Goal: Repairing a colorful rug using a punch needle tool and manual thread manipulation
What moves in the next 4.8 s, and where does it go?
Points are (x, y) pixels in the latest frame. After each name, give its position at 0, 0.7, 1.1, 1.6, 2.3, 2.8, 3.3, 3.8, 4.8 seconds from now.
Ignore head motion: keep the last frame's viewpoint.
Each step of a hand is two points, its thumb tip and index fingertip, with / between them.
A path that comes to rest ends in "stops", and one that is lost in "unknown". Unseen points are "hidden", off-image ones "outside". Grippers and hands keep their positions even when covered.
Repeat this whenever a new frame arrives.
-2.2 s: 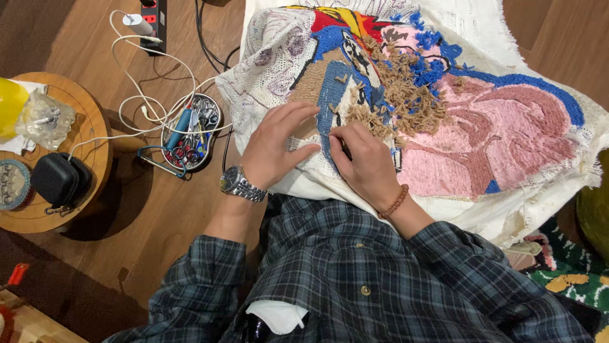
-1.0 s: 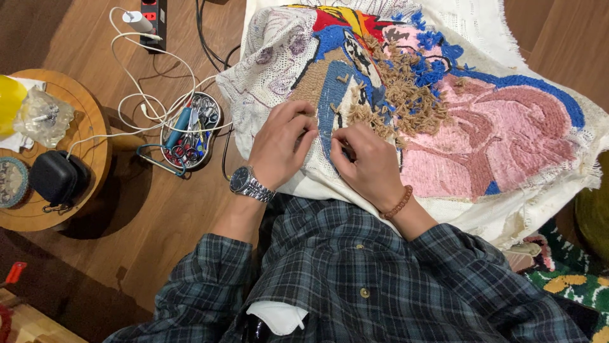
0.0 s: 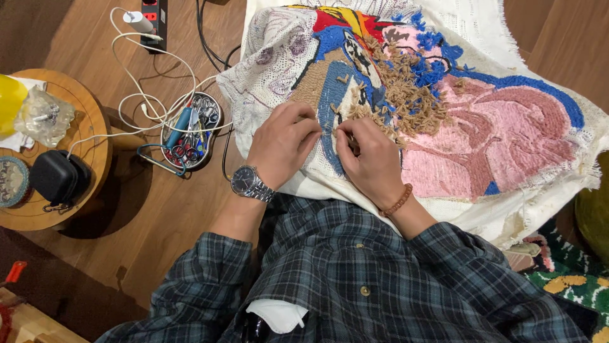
thin needle tool: (351, 143) (352, 144) (348, 149) (343, 157) (347, 150) (342, 155) hidden hidden hidden
small tuft of tan yarn: (328, 131) (328, 128) (324, 123) (318, 117) (319, 116) (312, 117) (314, 119) (313, 120) hidden
left hand: (316, 134)/(319, 131) (319, 124)/(314, 129) (312, 111)/(313, 116) (311, 119)/(322, 110) (316, 147)/(319, 123) (302, 123)/(305, 115) (302, 129)/(308, 116) (307, 136)/(311, 121) (309, 139)/(311, 130)
right hand: (340, 132)/(339, 130) (341, 132)/(338, 132) (335, 139)/(333, 138) (331, 147)/(329, 147) (334, 140)/(331, 140) (328, 144)/(329, 144) (325, 143)/(325, 144) (326, 143)/(326, 144) (344, 118)/(339, 116)

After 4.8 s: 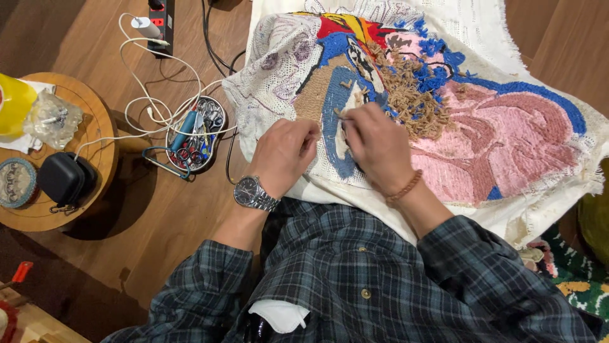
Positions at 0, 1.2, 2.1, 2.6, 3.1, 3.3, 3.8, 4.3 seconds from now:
thin needle tool: hidden hidden (351, 185) (371, 195) (351, 179) (343, 173) (324, 157) (317, 152)
left hand: (312, 144)/(315, 134) (280, 124)/(231, 110) (277, 140)/(288, 117) (288, 158)/(303, 142) (332, 164)/(328, 121) (331, 167)/(318, 111) stops
right hand: (348, 123)/(342, 121) (355, 140)/(350, 125) (331, 202)/(332, 175) (368, 201)/(363, 197) (341, 195)/(338, 186) (342, 171)/(334, 160) (330, 159)/(326, 153) (322, 154)/(318, 149)

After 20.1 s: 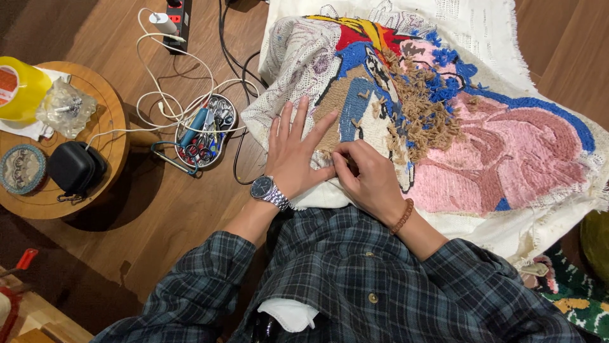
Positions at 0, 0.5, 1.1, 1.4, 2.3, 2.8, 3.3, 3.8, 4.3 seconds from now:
thin needle tool: (344, 157) (344, 158) (344, 158) (344, 157) (345, 158) (347, 160) (344, 157) (338, 159) (333, 167)
right hand: (333, 155)/(333, 154) (334, 156)/(334, 155) (335, 155)/(334, 155) (335, 155)/(333, 155) (335, 155)/(334, 155) (337, 157)/(337, 156) (335, 155)/(334, 153) (324, 161)/(326, 148) (337, 167)/(325, 159)

